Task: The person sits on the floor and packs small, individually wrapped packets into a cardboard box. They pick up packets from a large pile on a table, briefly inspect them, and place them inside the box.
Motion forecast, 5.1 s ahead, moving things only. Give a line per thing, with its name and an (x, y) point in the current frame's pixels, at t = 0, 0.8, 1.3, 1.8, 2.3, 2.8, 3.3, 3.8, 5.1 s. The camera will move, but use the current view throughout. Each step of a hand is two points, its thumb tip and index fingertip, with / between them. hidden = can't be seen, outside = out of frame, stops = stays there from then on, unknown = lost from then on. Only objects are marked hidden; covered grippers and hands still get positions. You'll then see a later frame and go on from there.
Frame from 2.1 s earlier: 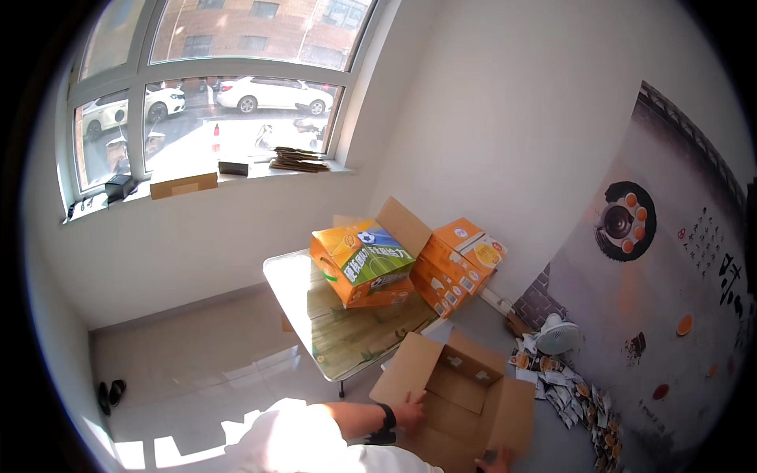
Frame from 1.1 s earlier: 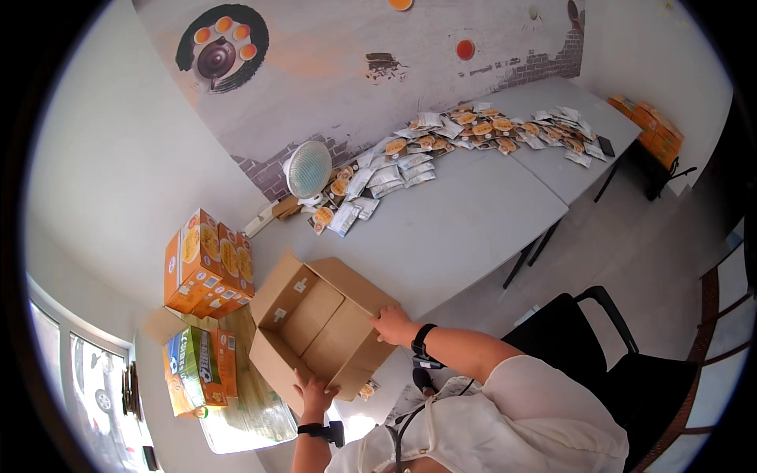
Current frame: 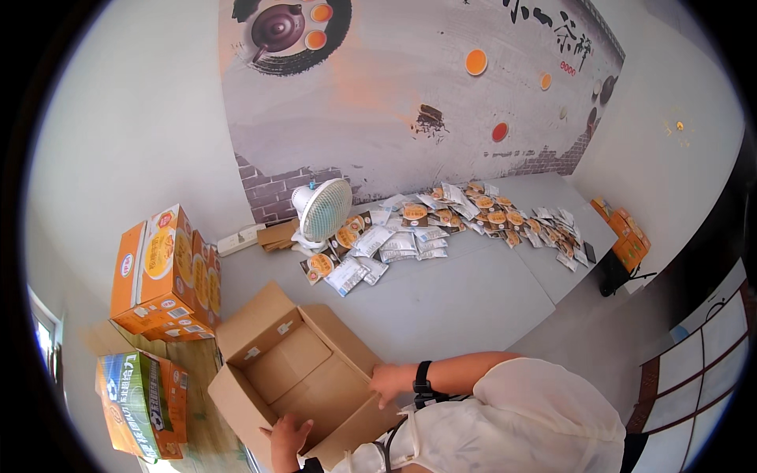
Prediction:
open brown cardboard box: (298, 376) (311, 368) (319, 383) (326, 383) (370, 382) (386, 380) stops
brown and silver walnut milk pouch: hidden (453, 224) (453, 224) (453, 224) (453, 224) (453, 224) (453, 224) (453, 224) (431, 232)
left hand: (313, 426)/(295, 421) (379, 366)/(357, 373) (378, 369)/(359, 374) (379, 358)/(349, 359) (422, 364)/(394, 360) (436, 366)/(410, 362) (432, 354)/(410, 347) (463, 284)/(453, 281) (460, 282)/(459, 283)
right hand: (385, 406)/(377, 391) (469, 325)/(457, 311) (474, 323)/(459, 308) stops

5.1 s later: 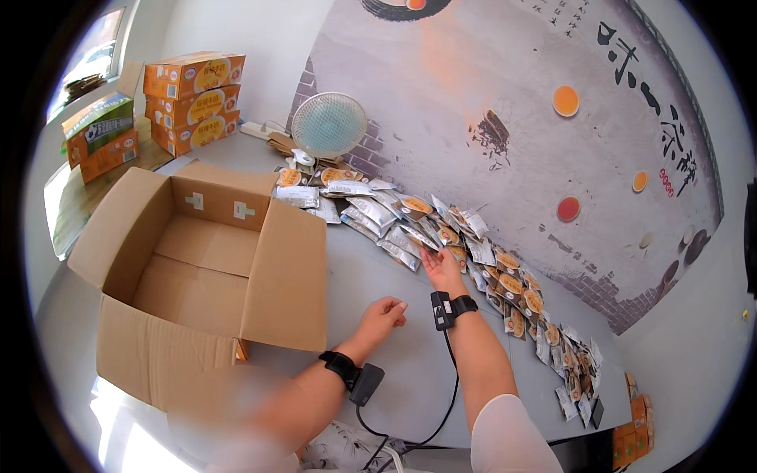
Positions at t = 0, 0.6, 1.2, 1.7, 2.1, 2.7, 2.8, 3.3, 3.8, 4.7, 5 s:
brown and silver walnut milk pouch: (421, 238) (422, 327) (399, 317) (392, 319) (401, 315) (418, 307) (416, 303) (205, 272) (226, 294) (226, 309) (226, 309)
left hand: (404, 304)/(405, 308) (416, 327)/(434, 311) (397, 293)/(404, 299) (367, 283)/(379, 294) (388, 295)/(388, 295) (420, 311)/(407, 285) (395, 292)/(380, 259) (197, 263)/(196, 249) (218, 293)/(214, 283) (387, 281)/(390, 276) (380, 298)/(384, 295)
right hand: (439, 248)/(439, 253) (463, 349)/(463, 363) (424, 325)/(410, 328) (401, 337)/(394, 329) (402, 333)/(401, 319) (444, 311)/(416, 305) (443, 310)/(415, 305) (438, 308)/(410, 305) (437, 309)/(411, 307) (434, 312)/(408, 309) (429, 313)/(409, 309)

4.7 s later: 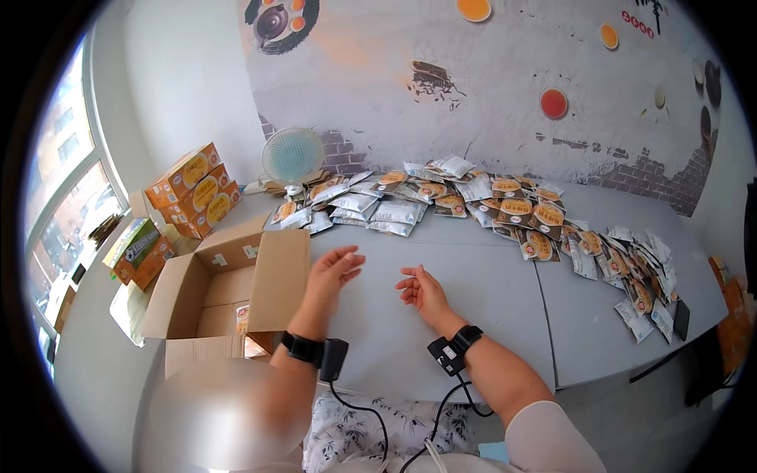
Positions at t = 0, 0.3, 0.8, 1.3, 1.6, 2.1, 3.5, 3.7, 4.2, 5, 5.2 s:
brown and silver walnut milk pouch: (390, 228) (390, 228) (390, 228) (390, 228) (391, 228) (364, 239) (394, 315) (389, 313) (391, 293) (365, 237) (291, 211)
left hand: (348, 255)/(356, 250) (370, 272)/(377, 269) (384, 270)/(383, 287) (388, 269)/(389, 288) (391, 268)/(391, 286) (384, 270)/(392, 258) (393, 276)/(400, 292) (385, 272)/(392, 288) (371, 264)/(383, 272) (370, 235)/(363, 224) (297, 207)/(295, 199)
right hand: (422, 266)/(402, 273) (420, 269)/(404, 272) (419, 260)/(414, 261) (426, 220)/(424, 228) (425, 221)/(425, 225) (419, 236)/(417, 240) (430, 285)/(422, 292) (422, 286)/(414, 291) (409, 303)/(409, 292) (442, 270)/(421, 279) (444, 271)/(421, 280)

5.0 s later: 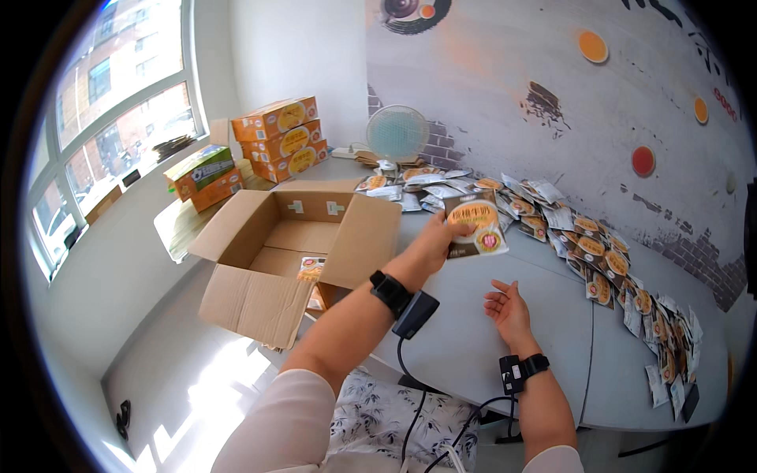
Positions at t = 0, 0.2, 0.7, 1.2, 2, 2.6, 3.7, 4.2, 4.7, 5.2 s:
brown and silver walnut milk pouch: (475, 226) (414, 178) (317, 203) (329, 229) stops
brown and silver walnut milk pouch: (478, 227) (478, 227) (478, 227) (478, 227) (478, 227) (478, 227) (477, 236) (493, 287) (489, 290) (482, 290)
left hand: (473, 227)/(465, 215) (412, 179)/(408, 171) (321, 200)/(319, 200) (330, 228)/(328, 227) (335, 204)/(332, 208) (457, 214)/(457, 216) (473, 246)/(472, 248) (481, 263)/(482, 266) (465, 248)/(470, 254) (471, 256)/(476, 266)
right hand: (519, 282)/(495, 285) (519, 283)/(495, 286) (519, 282)/(496, 287) (520, 283)/(498, 289) (521, 288)/(502, 292) (506, 286)/(485, 290) (498, 288)/(485, 286) (484, 294)/(494, 276) (488, 295)/(483, 286) (486, 297)/(476, 295)

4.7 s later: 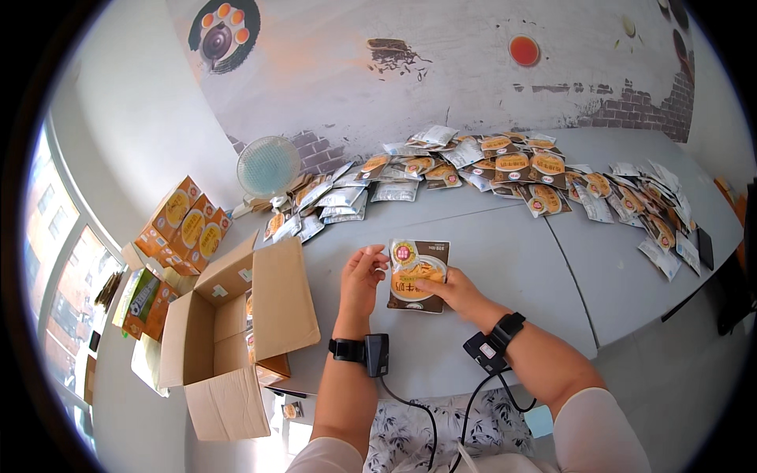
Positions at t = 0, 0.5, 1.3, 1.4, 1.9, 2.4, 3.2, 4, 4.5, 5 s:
brown and silver walnut milk pouch: (419, 276) (413, 278) (402, 258) (405, 258) (409, 255) (413, 250) (393, 238) (216, 344) (232, 350) (229, 352)
left hand: (370, 249)/(381, 250) (383, 252)/(394, 258) (388, 251)/(392, 249) (393, 254)/(394, 249) (396, 254)/(396, 247) (404, 256)/(403, 248) (389, 236)/(385, 224) (216, 342)/(213, 331) (226, 361)/(226, 358) (219, 364)/(215, 362)
right hand: (419, 282)/(412, 273) (419, 284)/(411, 286) (432, 267)/(434, 287) (436, 262)/(432, 281) (421, 279)/(416, 291) (418, 289)/(417, 295) (418, 291)/(420, 297) (422, 285)/(424, 293) (423, 286)/(424, 295) (411, 290)/(412, 297)

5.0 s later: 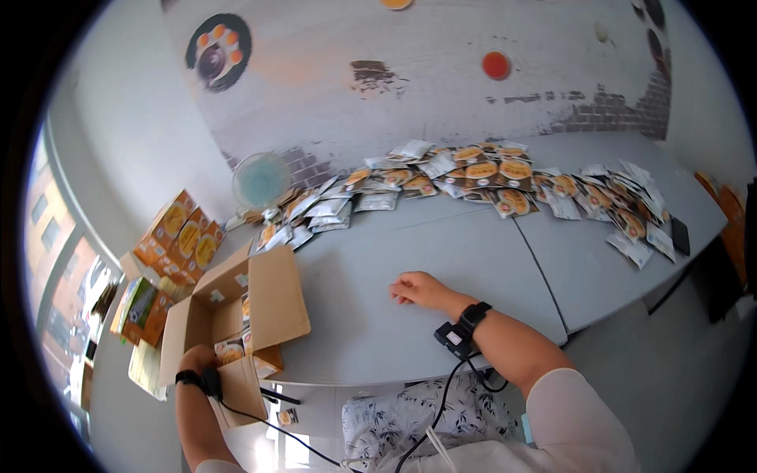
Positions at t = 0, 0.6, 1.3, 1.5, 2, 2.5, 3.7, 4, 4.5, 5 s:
brown and silver walnut milk pouch: (513, 202) (513, 202) (517, 202) (517, 204) (441, 210) (378, 271) (382, 263) (378, 258) (269, 218) (219, 304)
left hand: (220, 363)/(216, 361) (315, 259)/(321, 251) (385, 270)/(397, 265) (384, 271)/(398, 266) (374, 265)/(397, 264) (349, 261)/(367, 257) (392, 271)/(391, 261) (385, 264)/(382, 254) (276, 219)/(274, 211) (219, 308)/(217, 305)
right hand: (394, 287)/(396, 294) (434, 241)/(430, 246) (512, 212)/(504, 213) (511, 212)/(504, 213) (458, 226)/(456, 230) (417, 274)/(418, 276) (403, 278)/(400, 265) (412, 250)/(404, 248) (420, 246)/(407, 249) (420, 247)/(408, 253)

